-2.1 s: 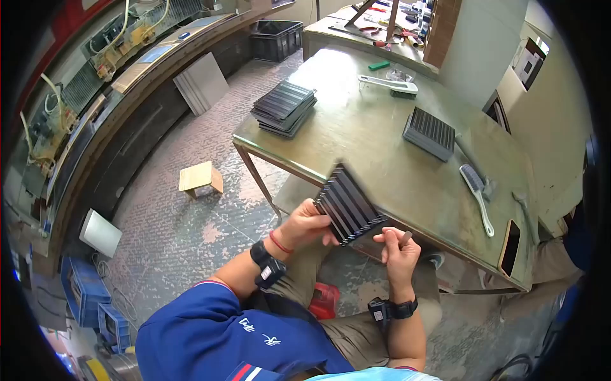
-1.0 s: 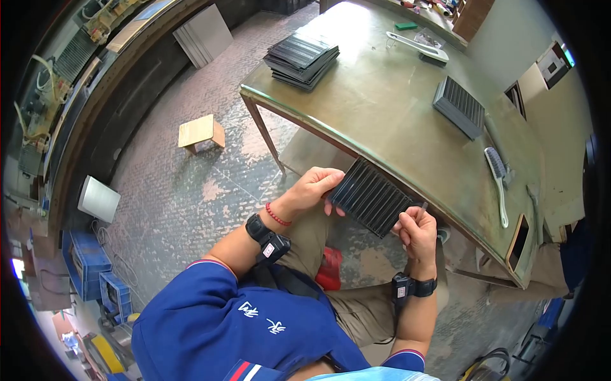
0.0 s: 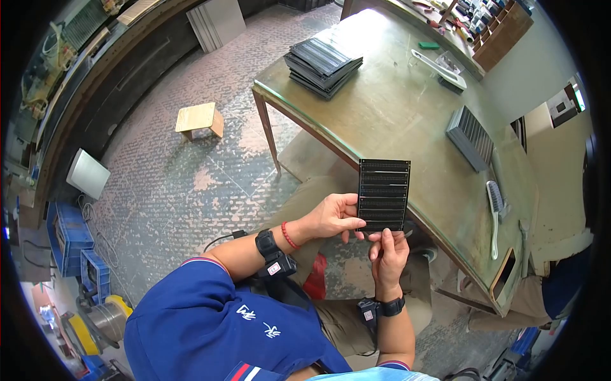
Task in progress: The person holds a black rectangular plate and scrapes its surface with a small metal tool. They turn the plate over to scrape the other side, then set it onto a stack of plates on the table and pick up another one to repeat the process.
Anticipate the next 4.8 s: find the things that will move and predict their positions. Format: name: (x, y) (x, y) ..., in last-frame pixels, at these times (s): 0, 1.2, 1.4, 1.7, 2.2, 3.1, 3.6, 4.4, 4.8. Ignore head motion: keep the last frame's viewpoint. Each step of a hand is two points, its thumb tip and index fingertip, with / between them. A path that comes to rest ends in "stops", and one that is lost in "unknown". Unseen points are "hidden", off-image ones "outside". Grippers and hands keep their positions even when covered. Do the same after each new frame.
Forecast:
black rectangular plate: (383, 195) (396, 197) (399, 194) (404, 199) (406, 205) (416, 211) (409, 200) (399, 193) (400, 193)
small metal scraper blade: hidden (400, 237) (401, 236) (391, 230) (378, 230) (382, 226) (404, 217) (419, 226) (421, 226)
right hand: (388, 230)/(384, 229) (383, 232)/(380, 230) (392, 233)/(400, 234) (393, 235)/(396, 230) (383, 243)/(388, 227) (388, 243)/(392, 226) (407, 233)/(410, 221) (409, 230)/(405, 228) (409, 230)/(406, 230)

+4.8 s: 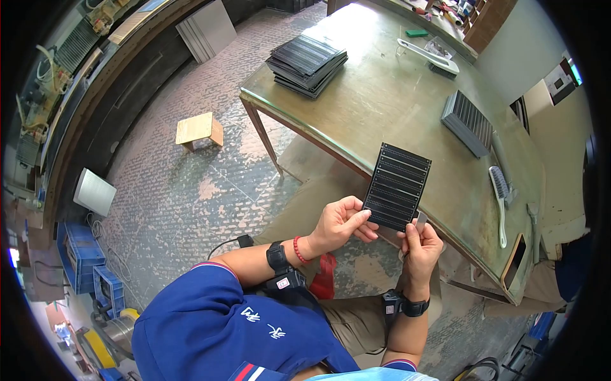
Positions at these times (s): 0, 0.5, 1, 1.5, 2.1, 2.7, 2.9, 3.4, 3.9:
small metal scraper blade: (421, 220) (418, 221) (398, 224) (376, 223) (372, 224) (384, 224) (394, 226) (375, 227) (373, 225)
left hand: (365, 212)/(367, 215) (371, 217)/(372, 214) (371, 220)/(376, 190) (369, 223)/(377, 193) (366, 225)/(377, 196) (370, 223)/(378, 195) (368, 225)/(376, 197) stops
right hand: (409, 225)/(406, 225) (405, 225)/(404, 225) (404, 234)/(405, 218) (382, 239)/(386, 221) (378, 239)/(382, 221) (392, 241)/(395, 221) (402, 241)/(403, 223) (380, 243)/(384, 224) (378, 241)/(382, 222)

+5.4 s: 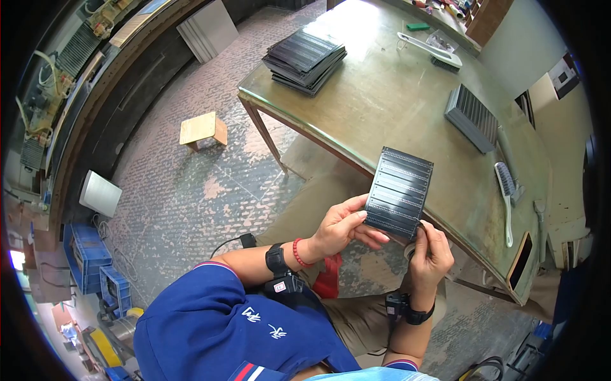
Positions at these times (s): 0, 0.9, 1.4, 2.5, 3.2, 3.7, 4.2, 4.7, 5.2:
black rectangular plate: (398, 192) (188, 89) (245, 86) (305, 47) stops
black rectangular plate: (475, 115) (475, 115) (475, 115) (475, 115) (481, 118) (500, 143) (488, 210) (437, 210) (436, 212)
small metal scraper blade: (419, 227) (421, 223) (411, 219) (422, 224) (448, 233) (487, 232) hidden hidden hidden
left hand: (362, 211)/(379, 196) (204, 111)/(211, 113) (228, 112)/(238, 116) (383, 110)/(367, 93) (456, 120)/(466, 107) (492, 145)/(493, 143) (448, 253)/(471, 236) (403, 229)/(409, 227) (402, 238)/(413, 226)
right hand: (421, 229)/(424, 221) (427, 232)/(429, 223) (416, 228)/(418, 222) (427, 233)/(430, 227) (449, 239)/(454, 235) (476, 239)/(480, 230) (474, 232)/(470, 238) (450, 226)/(448, 223) (449, 229)/(445, 225)

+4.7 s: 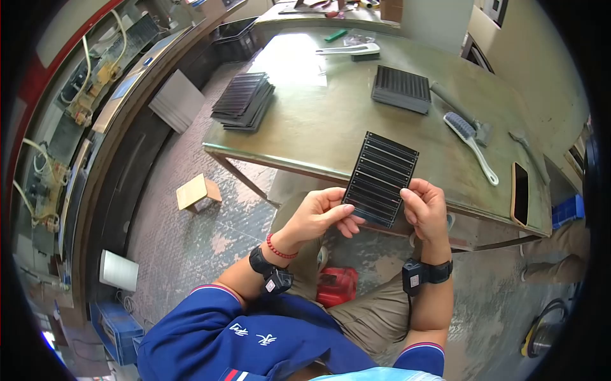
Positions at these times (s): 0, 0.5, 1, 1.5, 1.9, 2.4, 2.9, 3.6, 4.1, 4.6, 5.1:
black rectangular plate: (380, 179) (377, 182) (398, 165) (391, 151) (391, 157) (380, 147) (381, 144) (388, 148) (390, 148) (386, 144) (378, 146)
small metal scraper blade: hidden hidden hidden hidden (434, 164) (380, 192) (377, 190) (376, 190) (379, 188) (389, 180) (397, 175)
left hand: (350, 206)/(360, 204) (349, 213)/(359, 201) (372, 186)/(380, 175) (365, 186)/(374, 161) (372, 197)/(378, 169) (368, 192)/(367, 159) (369, 189)/(370, 156) (367, 191)/(371, 160) (369, 190)/(373, 162) (372, 189)/(375, 164) (371, 185)/(374, 168)
right hand: (402, 189)/(399, 186) (401, 192)/(396, 189) (422, 178)/(419, 175) (416, 160)/(411, 156) (418, 165)/(422, 154) (389, 199)/(386, 181) (386, 200)/(384, 180) (384, 199)/(384, 182) (386, 198)/(386, 181) (399, 196)/(398, 176) (405, 185)/(402, 167)

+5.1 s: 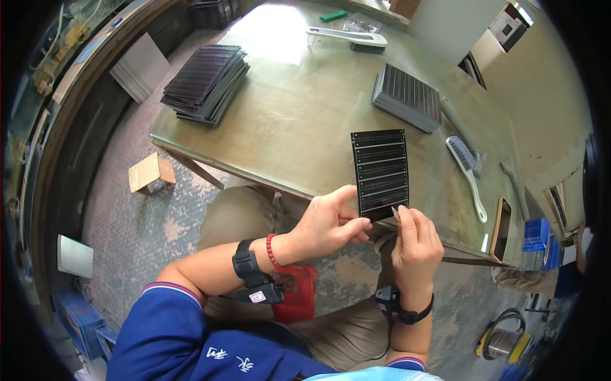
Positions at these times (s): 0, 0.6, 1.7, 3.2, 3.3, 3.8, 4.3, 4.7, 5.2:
black rectangular plate: (381, 175) (379, 175) (391, 176) stops
small metal scraper blade: (395, 212) (377, 217) (371, 218) (396, 213) (398, 212) (405, 211) (414, 212) (412, 216) (402, 226)
right hand: (402, 224)/(405, 206) (388, 232)/(387, 213) (380, 237)/(382, 213) (402, 230)/(405, 208) (404, 231)/(407, 208) (414, 230)/(414, 207) (422, 229)/(421, 208) (421, 228)/(422, 210) (413, 236)/(410, 220)

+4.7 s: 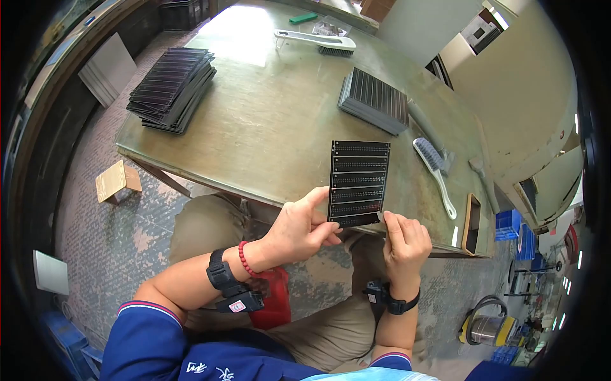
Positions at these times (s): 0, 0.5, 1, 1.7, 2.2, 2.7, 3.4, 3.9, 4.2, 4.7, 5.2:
small metal scraper blade: (381, 217) (372, 228) (338, 225) (340, 221) (360, 221) (378, 219) (358, 228) (340, 224) (341, 223) (358, 223) (375, 225)
right hand: (391, 229)/(391, 211) (384, 237)/(380, 222) (353, 239)/(350, 218) (353, 236)/(352, 214) (373, 234)/(373, 215) (386, 232)/(385, 213) (373, 241)/(371, 221) (356, 238)/(352, 216) (355, 237)/(353, 216) (371, 237)/(370, 215) (387, 236)/(387, 217)

